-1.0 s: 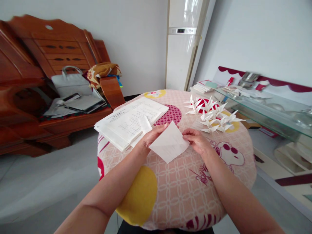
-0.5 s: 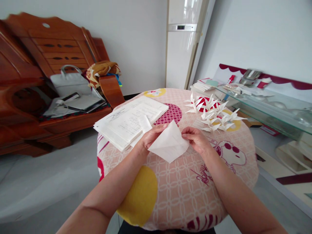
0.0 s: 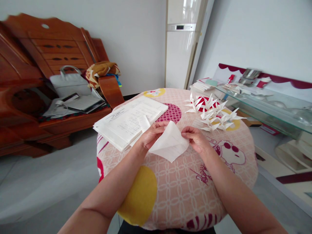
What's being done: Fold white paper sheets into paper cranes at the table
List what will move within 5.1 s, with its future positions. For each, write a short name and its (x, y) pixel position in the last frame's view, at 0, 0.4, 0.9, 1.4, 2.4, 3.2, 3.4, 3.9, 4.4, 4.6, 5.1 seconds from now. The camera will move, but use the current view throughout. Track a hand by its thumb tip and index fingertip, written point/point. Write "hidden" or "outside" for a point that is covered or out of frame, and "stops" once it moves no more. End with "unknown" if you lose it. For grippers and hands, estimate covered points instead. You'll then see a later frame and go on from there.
white paper square: (170, 142) (166, 145) (176, 145) (182, 147) (184, 147) (182, 147) (181, 147) (181, 146) (184, 139) (186, 140) (186, 144)
white printed paper piece: hidden hidden hidden hidden hidden hidden hidden hidden (162, 132) (148, 139) (145, 139)
left hand: (169, 129)/(172, 126) (166, 127)/(166, 126) (181, 122)/(182, 125) (183, 123)/(184, 126) (183, 125)/(182, 129) (181, 125)/(181, 129) (180, 125)/(181, 128) (180, 125)/(180, 127) (166, 119)/(166, 121) (163, 118)/(166, 121) (168, 141)/(172, 136)
right hand: (182, 135)/(183, 133) (179, 137)/(181, 134) (186, 133)/(181, 122) (186, 132)/(182, 120) (188, 131)/(180, 124) (188, 132)/(179, 126) (187, 132)/(179, 126) (187, 132)/(179, 125) (187, 133)/(184, 133) (193, 129)/(191, 130) (191, 132)/(193, 138)

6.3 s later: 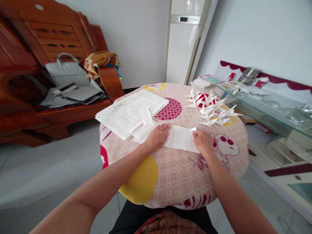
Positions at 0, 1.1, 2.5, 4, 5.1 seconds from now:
white printed paper piece: (146, 133) (146, 133) (147, 132) (152, 124) (154, 121)
left hand: (167, 133)/(171, 127) (167, 133)/(171, 127) (168, 133)/(171, 127) (151, 133)/(159, 131) (176, 142)/(177, 144)
right hand: (194, 131)/(196, 136) (196, 138)/(197, 142) (195, 141)/(198, 146) (199, 138)/(200, 146) (194, 139)/(196, 133)

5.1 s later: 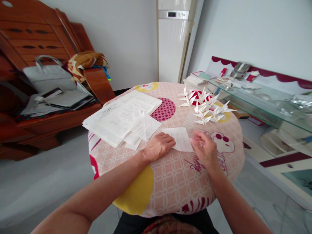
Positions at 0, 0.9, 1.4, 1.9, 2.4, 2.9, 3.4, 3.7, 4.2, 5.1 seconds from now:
white paper square: (178, 138) (175, 138) (171, 137) (172, 137) (172, 138) (172, 135) (173, 130) (172, 128) (169, 129) (173, 137)
left hand: (171, 145)/(172, 146) (167, 145)/(169, 143) (163, 141)/(166, 132) (166, 143)/(169, 137) (158, 147)/(167, 135) (165, 136)/(166, 129) (173, 128)/(168, 132) (172, 127)/(172, 129) (169, 127)/(171, 127) (170, 130)/(172, 131)
right hand: (190, 140)/(191, 133) (185, 144)/(179, 139) (182, 137)/(179, 134) (178, 139)/(179, 138) (188, 137)/(181, 136) (178, 131)/(180, 131) (175, 124)/(174, 127) (174, 126)/(172, 127) (174, 130)/(169, 130) (176, 130)/(176, 137)

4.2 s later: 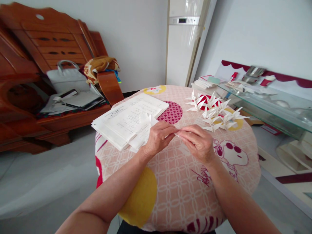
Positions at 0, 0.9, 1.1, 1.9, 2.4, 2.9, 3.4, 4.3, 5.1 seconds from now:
white paper square: (176, 135) (180, 144) (180, 144) (181, 143) (184, 140) (185, 140) (186, 141) (177, 131) (188, 143)
left hand: (177, 133)/(179, 132) (177, 136)/(179, 137) (178, 136)/(179, 138) (172, 128)/(171, 128) (180, 134)/(178, 142) (181, 135)/(183, 139) (181, 140)/(184, 138) (168, 130)/(170, 121) (176, 146)/(180, 147)
right hand: (181, 136)/(176, 136) (184, 137)/(183, 143) (184, 136)/(184, 144) (186, 131)/(184, 135) (190, 127)/(188, 132) (192, 126)/(190, 130) (191, 127)/(190, 132) (191, 137)/(187, 139) (201, 144)/(198, 144)

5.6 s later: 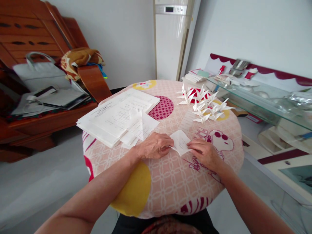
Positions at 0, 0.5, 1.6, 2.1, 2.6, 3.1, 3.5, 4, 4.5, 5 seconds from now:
left hand: (169, 149)/(173, 149) (176, 147)/(175, 150) (171, 139)/(178, 136) (171, 137)/(178, 133) (171, 137)/(178, 133) (174, 140)/(179, 135) (176, 143)/(179, 135) (175, 143)/(179, 135) (176, 142)/(178, 135) (172, 143)/(175, 134)
right hand: (191, 149)/(186, 150) (190, 148)/(192, 155) (189, 140)/(184, 142) (188, 140)/(184, 141) (188, 140)/(185, 141) (192, 142)/(188, 140) (196, 140)/(190, 141) (183, 147)/(182, 148) (204, 150)/(204, 152) (185, 145)/(183, 146)

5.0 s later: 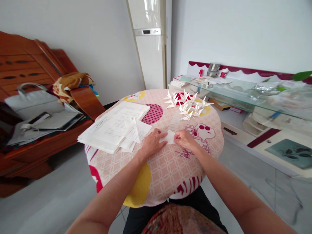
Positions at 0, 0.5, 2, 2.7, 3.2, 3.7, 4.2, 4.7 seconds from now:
white paper square: (170, 138) (167, 138) (167, 132) (167, 130) (167, 128) (166, 127) (167, 130) (168, 132)
left hand: (165, 141)/(167, 134) (150, 142)/(158, 137) (164, 135)/(164, 123) (169, 142)/(169, 127) (160, 138)/(167, 128) (163, 134)/(166, 135) (159, 129)/(155, 134) (157, 131)/(156, 134)
right hand: (176, 141)/(175, 142) (176, 140)/(174, 137) (173, 128)/(176, 132) (174, 128)/(173, 125) (181, 131)/(171, 124) (175, 131)/(172, 133) (175, 126)/(180, 130) (176, 127)/(178, 131)

